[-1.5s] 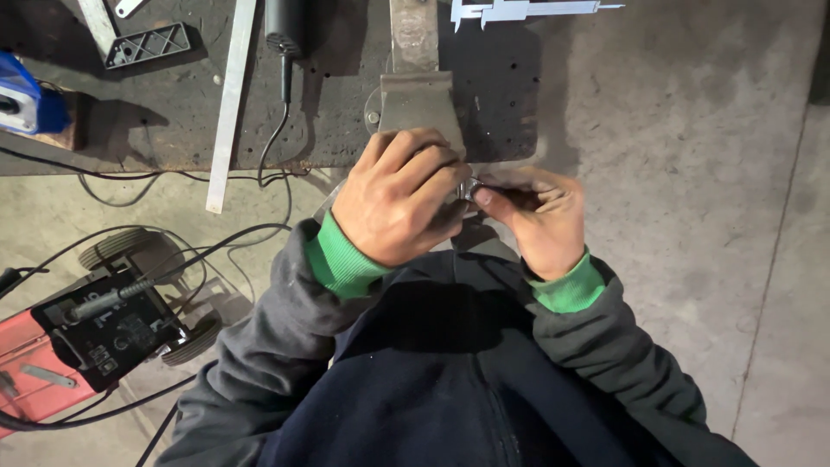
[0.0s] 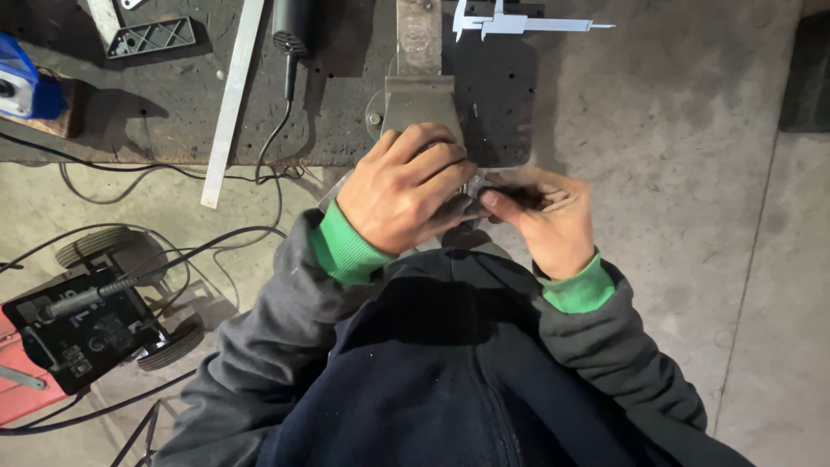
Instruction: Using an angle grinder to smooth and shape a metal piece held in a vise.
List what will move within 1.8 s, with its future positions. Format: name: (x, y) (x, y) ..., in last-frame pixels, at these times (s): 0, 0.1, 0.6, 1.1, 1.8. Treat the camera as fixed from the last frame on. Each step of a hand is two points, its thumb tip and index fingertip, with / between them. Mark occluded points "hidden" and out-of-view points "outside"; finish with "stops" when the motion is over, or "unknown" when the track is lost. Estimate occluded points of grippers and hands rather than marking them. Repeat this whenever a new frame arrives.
small dark metal piece: (480, 191) (481, 191) (484, 194) (484, 196) (506, 170)
left hand: (463, 211)/(467, 156) (444, 210)/(437, 151) (235, 234)/(238, 226) (204, 226)/(185, 221) (103, 231)/(110, 227)
right hand: (488, 196)/(488, 180) (490, 196)/(489, 179) (493, 199)/(493, 184) (493, 202)/(491, 187) (518, 179)/(516, 166)

